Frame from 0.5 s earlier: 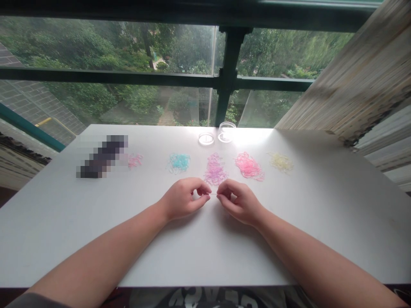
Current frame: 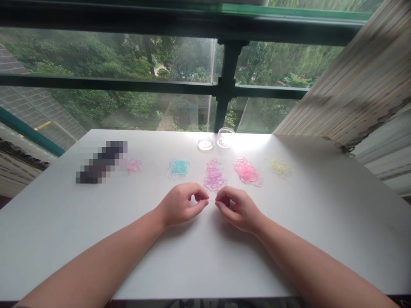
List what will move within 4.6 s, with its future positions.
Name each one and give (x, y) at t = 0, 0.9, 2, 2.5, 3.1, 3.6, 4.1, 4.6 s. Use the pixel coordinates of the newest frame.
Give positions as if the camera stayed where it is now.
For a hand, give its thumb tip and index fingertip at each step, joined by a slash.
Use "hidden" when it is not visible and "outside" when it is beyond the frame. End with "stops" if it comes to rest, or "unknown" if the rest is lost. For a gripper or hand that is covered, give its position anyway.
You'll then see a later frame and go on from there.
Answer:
small yellow rubber band: (216, 202) (254, 172) hidden hidden hidden hidden hidden hidden
left hand: (205, 202)/(207, 202) (199, 199)/(200, 201) (197, 195)/(197, 198) (182, 192)/(179, 194) (126, 178)/(122, 174) (126, 170)/(127, 166) (125, 169)/(127, 169) (147, 165)/(147, 164)
right hand: (220, 205)/(220, 206) (259, 173)/(254, 174) (269, 171)/(259, 166) (224, 208)/(231, 215) stops

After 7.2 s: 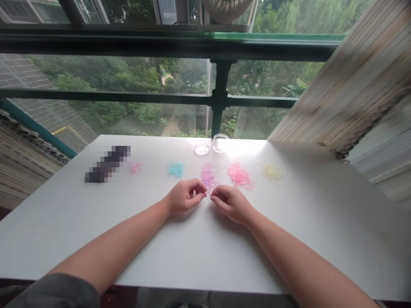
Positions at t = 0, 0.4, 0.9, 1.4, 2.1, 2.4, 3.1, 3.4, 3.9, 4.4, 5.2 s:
small yellow rubber band: (211, 197) (210, 196) (211, 194) (211, 195) (209, 197) (208, 198) (274, 170) (272, 172) (275, 172) hidden hidden
left hand: (203, 196)/(206, 194) (206, 200)/(207, 200) (204, 198)/(205, 198) (205, 198)/(205, 199) (204, 197)/(203, 200) (204, 198)/(203, 200) (190, 189)/(189, 191) (185, 183)/(183, 184) (179, 180)/(177, 179) (172, 175)/(170, 174) (120, 167)/(124, 160)
right hand: (214, 199)/(214, 202) (213, 199)/(213, 201) (214, 199)/(213, 200) (214, 198)/(213, 197) (212, 201)/(210, 197) (211, 202)/(210, 201) (276, 172)/(271, 172) (276, 174)/(271, 173) (280, 176)/(273, 173) (292, 169)/(284, 166) (209, 211)/(218, 217)

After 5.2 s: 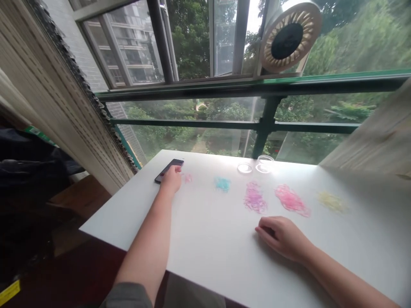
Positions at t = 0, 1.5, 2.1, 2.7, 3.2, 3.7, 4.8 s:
small yellow rubber band: hidden (193, 174) (267, 203) (263, 209) stops
left hand: (177, 174)/(179, 169) (193, 175)/(193, 175) (269, 205)/(272, 203) (262, 209)/(260, 209) (262, 210)/(259, 209) (262, 212)/(260, 210) (258, 207)/(260, 210)
right hand: (258, 229)/(269, 238) (254, 225)/(263, 233) (266, 209)/(266, 208) (265, 214)/(266, 214) (265, 215)/(267, 217) (267, 217)/(270, 220) (268, 213)/(267, 215)

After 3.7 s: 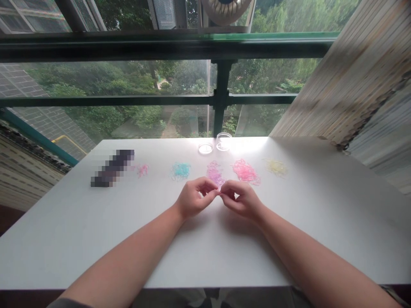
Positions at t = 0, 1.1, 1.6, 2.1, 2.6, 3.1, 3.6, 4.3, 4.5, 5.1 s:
right hand: (223, 196)/(225, 200) (224, 193)/(222, 195) (224, 191)/(221, 194) (224, 190)/(220, 192) (221, 194)/(219, 190) (223, 192)/(221, 194) (223, 192)/(223, 194) (226, 192)/(226, 190) (222, 195)/(223, 195) (222, 193)/(223, 190)

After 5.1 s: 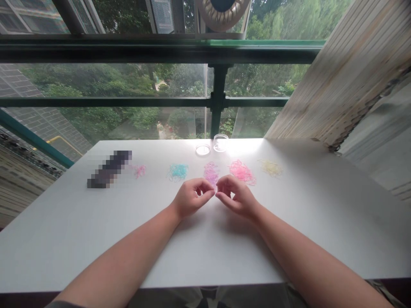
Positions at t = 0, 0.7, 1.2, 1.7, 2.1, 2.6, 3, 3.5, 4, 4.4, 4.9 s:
small yellow rubber band: (216, 191) (248, 161) (277, 166) (275, 166) hidden hidden hidden hidden hidden hidden hidden
left hand: (213, 192)/(213, 193) (210, 191)/(209, 194) (210, 191)/(208, 193) (211, 190)/(208, 194) (210, 191)/(208, 194) (210, 191)/(208, 194) (211, 191)/(209, 193) (196, 178)/(181, 192) (140, 176)/(141, 173) (137, 176)/(135, 170) (132, 173)/(131, 166)
right hand: (218, 193)/(220, 190) (253, 167)/(250, 168) (280, 166)/(276, 167) (280, 168)/(274, 167) (285, 168)/(275, 164) (290, 165)/(283, 159) (295, 156)/(289, 165) (250, 176)/(260, 188) (201, 209)/(196, 216) stops

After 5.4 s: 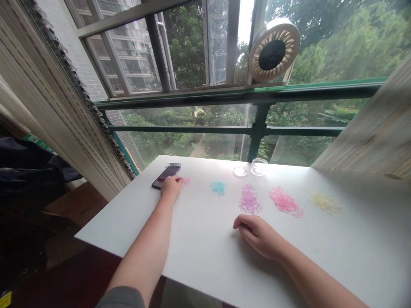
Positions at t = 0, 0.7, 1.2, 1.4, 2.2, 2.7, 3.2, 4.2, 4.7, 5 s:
left hand: (182, 181)/(182, 181) (183, 179)/(180, 178) (184, 186)/(185, 183) (186, 186)/(185, 183) (186, 179)/(187, 177) (186, 183)/(187, 178) (191, 192)/(192, 190) (189, 192)/(188, 193) (186, 195)/(184, 194) (188, 194)/(187, 197)

